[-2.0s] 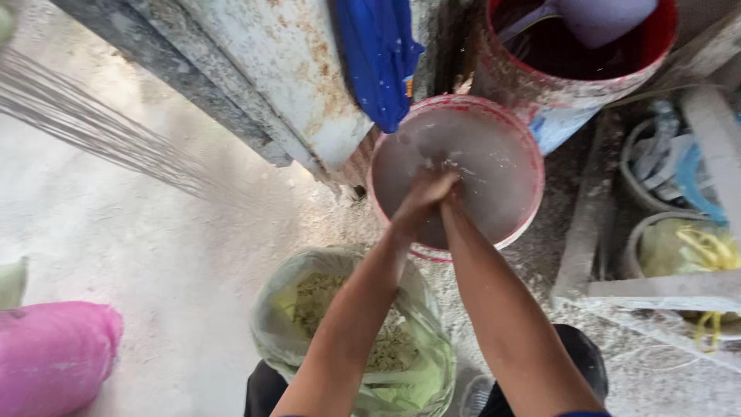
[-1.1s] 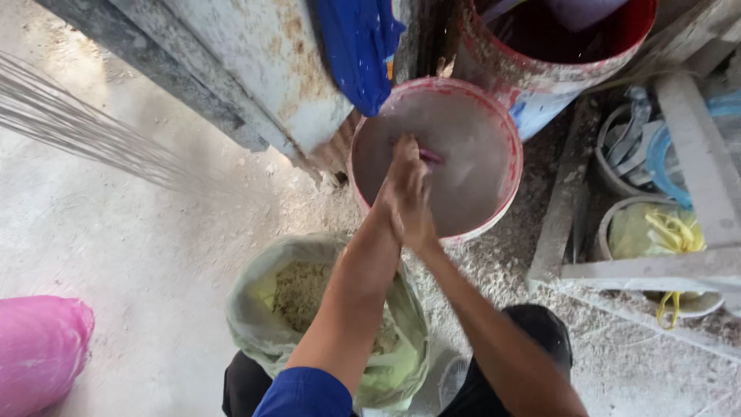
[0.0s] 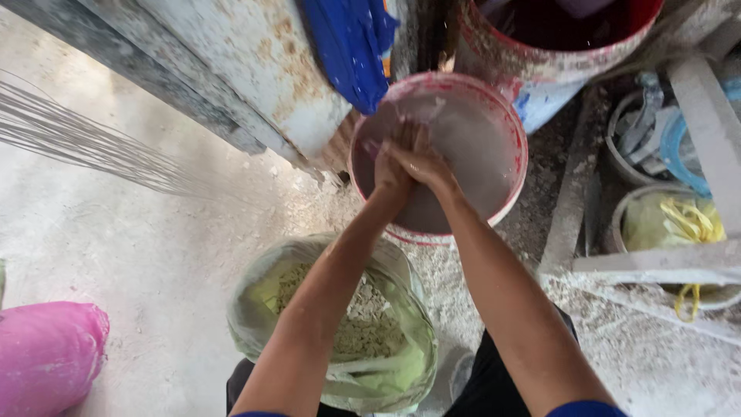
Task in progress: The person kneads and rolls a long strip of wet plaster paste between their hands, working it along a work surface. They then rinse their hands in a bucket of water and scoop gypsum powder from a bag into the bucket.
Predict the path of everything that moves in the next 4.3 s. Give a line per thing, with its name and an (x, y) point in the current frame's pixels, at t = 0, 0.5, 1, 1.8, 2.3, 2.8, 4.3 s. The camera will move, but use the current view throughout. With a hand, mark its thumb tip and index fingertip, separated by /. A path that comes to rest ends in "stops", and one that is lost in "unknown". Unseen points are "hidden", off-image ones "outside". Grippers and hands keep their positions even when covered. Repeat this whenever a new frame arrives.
pink curved scraper: (372, 147) (372, 147) (372, 147) (372, 147) (372, 147) (438, 152) (429, 172)
left hand: (417, 163)/(426, 129) (427, 177)/(430, 151) (422, 165)/(423, 133) (421, 173)/(426, 145) (420, 151)/(409, 126) (450, 166)/(435, 157) (408, 133)/(404, 141)
right hand: (391, 131)/(417, 119) (409, 128)/(413, 129) (405, 126)/(397, 129) (405, 126)/(411, 122) (433, 118)/(442, 127) (440, 114)/(440, 116) (446, 158)/(457, 171)

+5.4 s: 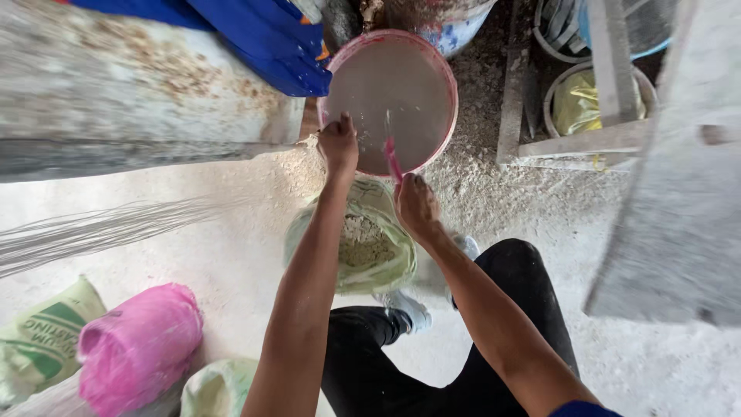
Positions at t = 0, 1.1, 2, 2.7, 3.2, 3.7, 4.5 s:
blue cloth: (261, 35) (261, 35) (300, 102) outside outside outside outside
left hand: (347, 113)/(351, 131) (279, 81)/(231, 68) (273, 186)/(311, 203) outside unknown
right hand: (396, 175)/(404, 174) outside outside unknown

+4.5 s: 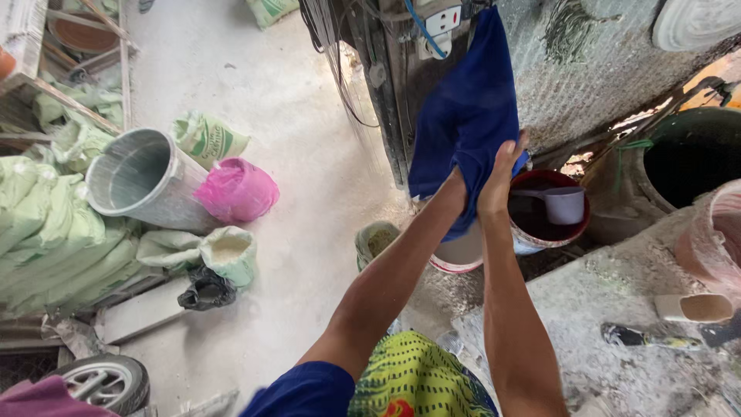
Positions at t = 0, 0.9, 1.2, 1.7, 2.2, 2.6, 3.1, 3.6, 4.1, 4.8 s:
blue cloth: (469, 125) (467, 150) (489, 165) (459, 148) (467, 170) (456, 179) (495, 142) (473, 148) (468, 171) (459, 165)
left hand: (492, 156)/(494, 154) (514, 212)/(516, 201) (500, 203)/(503, 192) (473, 170)/(470, 158) (429, 219)/(434, 209) (442, 187)/(464, 183) (477, 166)/(495, 166) (500, 152)/(505, 148) (474, 83)/(498, 94) (440, 219)/(444, 205)
right hand: (502, 147)/(525, 130) (567, 122)/(546, 96) (492, 134)/(505, 134) (459, 175)/(466, 182) (467, 192)/(451, 179) (436, 191)/(490, 188) (513, 152)/(501, 150) (511, 182)/(479, 164) (439, 250)/(403, 248) (415, 219)/(408, 211)

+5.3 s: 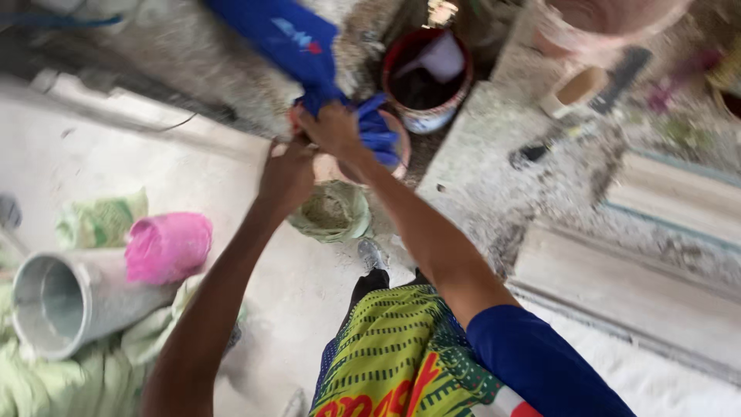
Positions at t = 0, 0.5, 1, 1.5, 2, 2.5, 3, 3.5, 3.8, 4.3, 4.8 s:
blue cloth: (303, 56) (277, 109) (293, 56) stops
plaster-streaked pink mixing bucket: (608, 21) (608, 21) (608, 21) outside (434, 38) (335, 191) (326, 208) (327, 238) (330, 240) (346, 199) (365, 174)
purple water dipper: (440, 58) (440, 58) (440, 58) (440, 58) (440, 58) (440, 58) (440, 58) (442, 79) (428, 72) (434, 81) (415, 92)
left hand: (306, 164)/(318, 147) (342, 237)/(346, 237) (405, 186)/(407, 179) (540, 21)/(506, 34) (377, 127)/(377, 115) (311, 244)/(306, 231) (309, 259)/(301, 249) (306, 266)/(297, 259) (310, 270)/(300, 263) (326, 243)/(317, 235) (347, 217)/(341, 211)
right hand: (291, 111)/(307, 118) (348, 206)/(353, 193) (449, 262)/(455, 256) (497, 278)/(499, 272) (489, 229)/(490, 224) (370, 84)/(370, 81) (366, 61)/(370, 49) (422, 70)/(413, 80) (434, 64)/(437, 74) (440, 113)/(452, 101) (423, 101)/(435, 111)

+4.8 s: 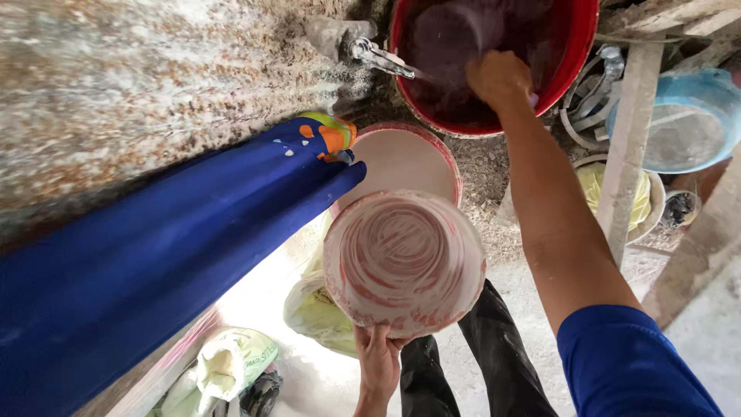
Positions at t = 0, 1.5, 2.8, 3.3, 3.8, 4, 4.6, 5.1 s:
plaster-streaked pink mixing bucket: (403, 263) (390, 211) (383, 257) (381, 266) (369, 311) (347, 362) (241, 411) (217, 337)
purple water dipper: (454, 41) (482, 137) (473, 183) (458, 134) (442, 81) (442, 81) (442, 81) hidden
left hand: (385, 321)/(370, 300) (374, 256)/(341, 241) (385, 303)/(368, 287) (381, 316)/(372, 298) (369, 345)/(361, 320) (346, 396)/(340, 366) outside (229, 352)/(235, 356)
right hand: (470, 57)/(493, 69) (509, 187)/(544, 183) (465, 238)/(483, 227) (488, 81)/(511, 49) (370, 251)/(377, 234) (353, 310)/(364, 291) (234, 374)/(248, 356) (202, 312)/(209, 301)

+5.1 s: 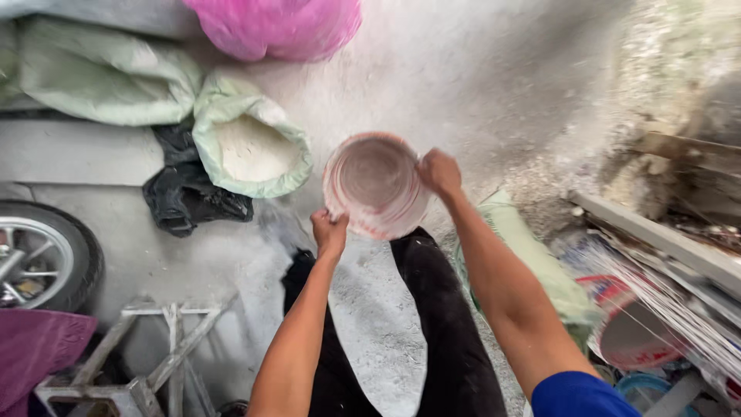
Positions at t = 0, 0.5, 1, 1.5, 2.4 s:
plaster-streaked pink mixing bucket: (376, 185) (358, 142) (349, 144) stops
open light green bag of gypsum powder: (251, 141) (251, 141) (231, 168) (277, 158) (255, 136)
left hand: (353, 204)/(328, 199) (341, 189)/(328, 191) (222, 182)/(229, 185) (267, 202)/(257, 205) (237, 162)/(213, 166)
right hand: (410, 157)/(422, 157) (357, 114)/(372, 102) (224, 121)/(242, 122) (311, 153)/(317, 154) (285, 128)/(301, 120)

